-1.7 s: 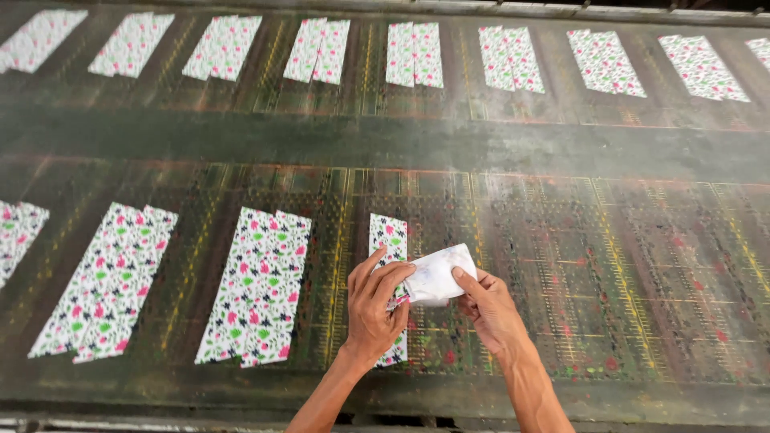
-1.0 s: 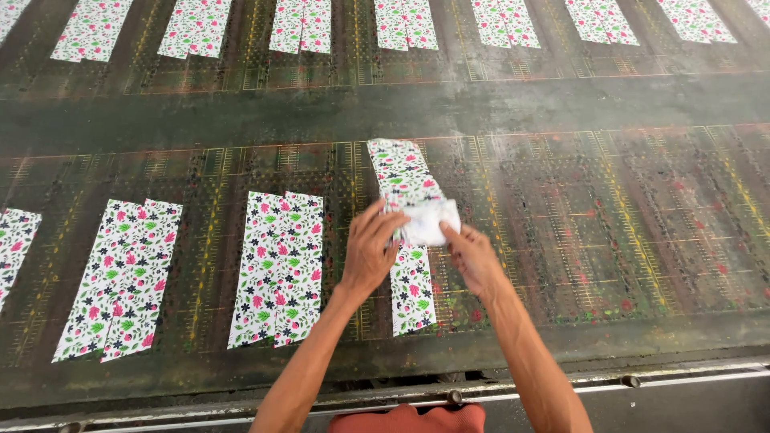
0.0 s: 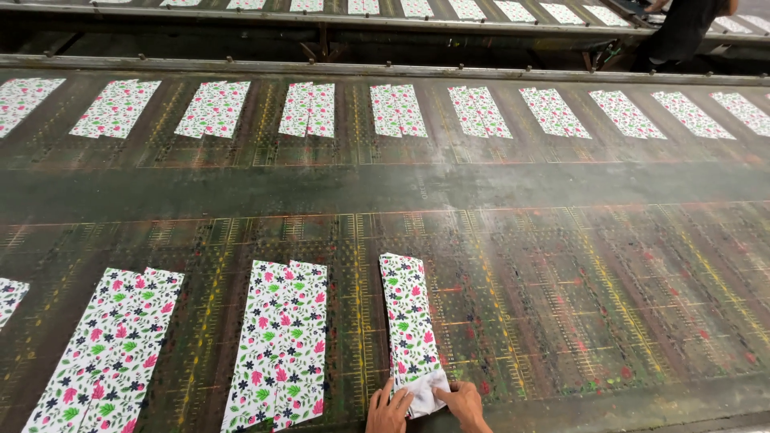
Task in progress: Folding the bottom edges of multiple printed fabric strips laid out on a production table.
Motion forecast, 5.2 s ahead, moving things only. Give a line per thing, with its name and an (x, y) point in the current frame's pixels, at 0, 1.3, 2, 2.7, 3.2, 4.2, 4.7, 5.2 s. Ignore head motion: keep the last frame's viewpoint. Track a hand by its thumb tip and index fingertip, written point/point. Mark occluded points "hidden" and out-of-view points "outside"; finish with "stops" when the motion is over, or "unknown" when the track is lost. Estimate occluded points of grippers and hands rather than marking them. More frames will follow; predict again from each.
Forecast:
stack of floral fabric strips: (411, 337) (413, 332) (363, 315) (249, 280) (293, 337) (289, 320) (213, 244) (252, 338)
left hand: (408, 407)/(413, 394) (430, 421)/(412, 393) (348, 333)/(343, 316) (221, 285)/(227, 268) (274, 424)/(278, 407) (279, 390)/(274, 370) (193, 265)/(198, 250) (223, 417)/(232, 407)
right hand: (432, 385)/(438, 397) (429, 380)/(440, 379) (377, 310)/(386, 321) (270, 280)/(271, 289) (305, 402)/(316, 407) (283, 362)/(301, 371) (227, 250)/(235, 263) (256, 403)/(274, 405)

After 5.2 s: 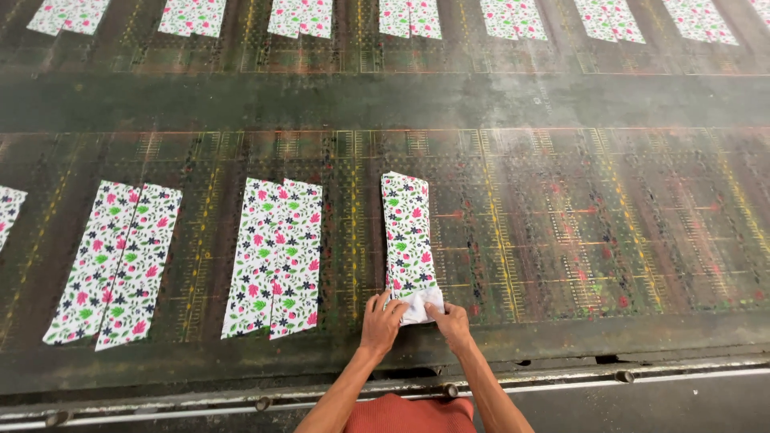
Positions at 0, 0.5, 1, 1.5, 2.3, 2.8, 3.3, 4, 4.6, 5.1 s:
stack of floral fabric strips: (410, 249) (410, 251) (409, 238) (356, 235) (260, 221) (291, 263) (292, 265) (266, 254) (193, 251) (157, 202)
left hand: (398, 315)/(406, 307) (404, 332)/(408, 308) (406, 315)/(401, 295) (333, 237)/(331, 211) (255, 272)/(261, 262) (276, 335)/(284, 324) (275, 344)/(284, 326) (260, 323)/(252, 303) (164, 239)/(155, 226) (133, 214)/(126, 195)
right hand: (423, 305)/(432, 307) (425, 307)/(430, 314) (419, 289)/(426, 297) (384, 219)/(385, 232) (272, 264)/(282, 284) (300, 315)/(325, 317) (301, 315)/(332, 314) (267, 297)/(275, 302) (227, 226)/(234, 240) (183, 201)/(187, 217)

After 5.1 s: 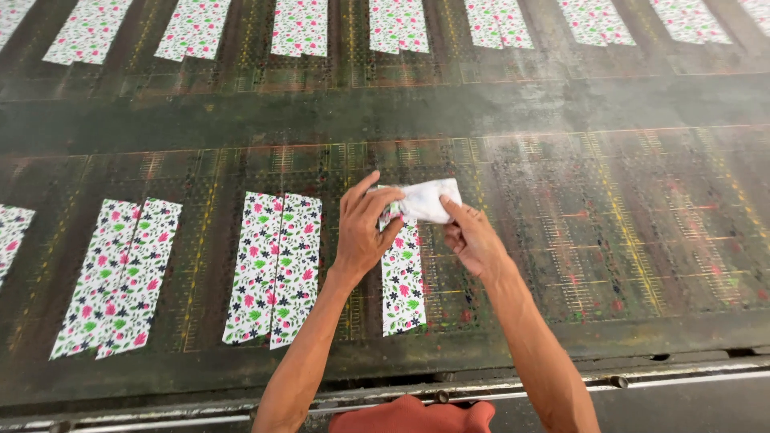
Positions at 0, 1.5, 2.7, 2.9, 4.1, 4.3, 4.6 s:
stack of floral fabric strips: (421, 201) (398, 159) (396, 256) (398, 256) (310, 268) (267, 276) (232, 218)
left hand: (401, 212)/(403, 195) (383, 171)/(385, 156) (406, 342)/(397, 314) (408, 342)/(396, 315) (293, 254)/(284, 229) (261, 235)/(257, 214) (220, 237)/(222, 221)
right hand: (442, 200)/(440, 214) (419, 157)/(427, 179) (411, 310)/(420, 320) (413, 313)/(422, 321) (347, 237)/(349, 249) (296, 223)/(302, 240) (253, 224)/(255, 238)

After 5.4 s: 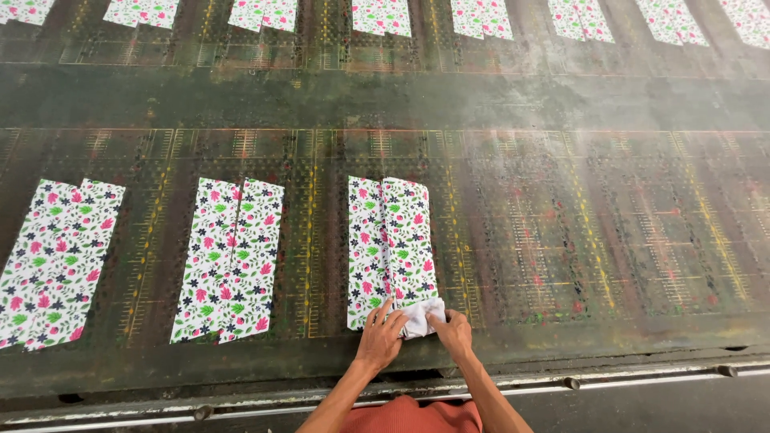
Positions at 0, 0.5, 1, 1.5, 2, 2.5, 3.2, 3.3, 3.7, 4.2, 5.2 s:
stack of floral fabric strips: (410, 256) (411, 253) (416, 242) (354, 226) (354, 245) (367, 260) (356, 250) (355, 249) (314, 256) (184, 271) (241, 259)
left hand: (397, 334)/(408, 317) (416, 329)/(406, 309) (406, 277)/(399, 248) (347, 196)/(343, 173) (349, 314)/(354, 300) (353, 336)/(360, 325) (366, 334)/(353, 310) (357, 331)/(352, 308) (276, 293)/(287, 259) (180, 239)/(175, 214) (215, 335)/(226, 323)
right hand: (427, 315)/(437, 317) (423, 307)/(428, 317) (435, 246)/(437, 254) (383, 181)/(386, 197) (371, 303)/(374, 313) (386, 321)/(396, 326) (364, 307)/(373, 311) (365, 306)/(375, 317) (351, 262)/(351, 260) (219, 224)/(227, 239) (243, 323)/(268, 324)

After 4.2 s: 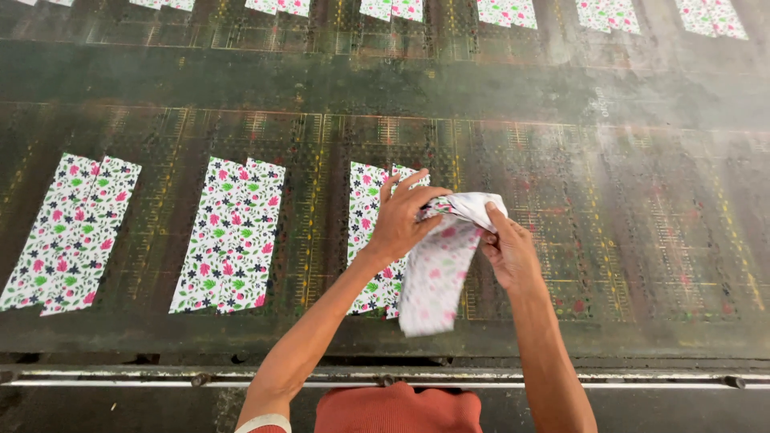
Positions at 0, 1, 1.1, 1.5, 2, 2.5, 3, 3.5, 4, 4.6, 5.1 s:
stack of floral fabric strips: (448, 247) (410, 240) (410, 240) (409, 241) (406, 219) (390, 131) (368, 239) (361, 238) (358, 233) (291, 230) (159, 213)
left hand: (446, 217)/(450, 194) (390, 310)/(403, 300) (392, 318)/(402, 301) (399, 327)/(402, 300) (395, 285)/(393, 267) (371, 152)/(372, 126) (347, 310)/(354, 299) (350, 320)/(355, 298) (362, 319)/(350, 296) (266, 248)/(255, 221) (151, 197)/(144, 171)
right hand: (488, 205)/(485, 219) (420, 300)/(434, 303) (421, 300)/(435, 312) (421, 300)/(438, 308) (412, 262)/(417, 273) (409, 134)/(410, 146) (378, 302)/(388, 307) (371, 297)/(379, 307) (361, 293)/(382, 297) (313, 228)/(317, 236) (188, 184)/(197, 200)

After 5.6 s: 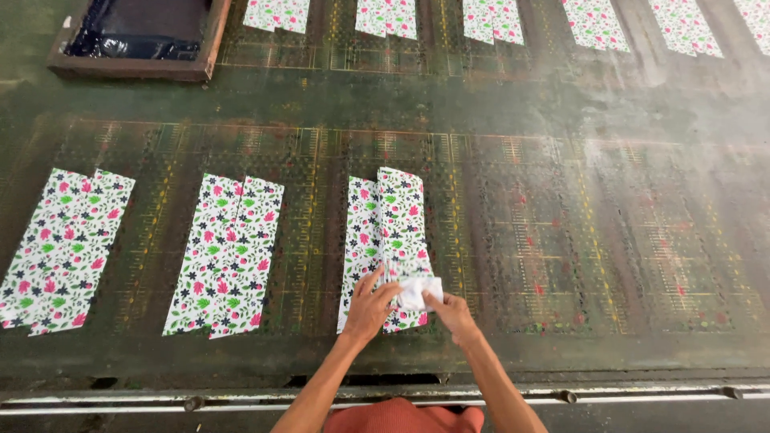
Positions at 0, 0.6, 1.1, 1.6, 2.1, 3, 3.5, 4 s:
stack of floral fabric strips: (405, 238) (405, 255) (403, 253) (402, 241) (399, 140) (361, 258) (360, 258) (346, 245)
left hand: (394, 305)/(401, 289) (387, 324)/(398, 315) (399, 340)/(396, 312) (396, 313)/(387, 288) (371, 155)/(378, 132) (346, 332)/(357, 320) (360, 344)/(356, 317) (332, 300)/(329, 282)
right hand: (419, 292)/(423, 302) (418, 315)/(426, 319) (415, 311)/(422, 320) (412, 285)/(417, 295) (412, 128)/(421, 146) (371, 320)/(382, 324) (366, 314)/(373, 321) (347, 283)/(349, 284)

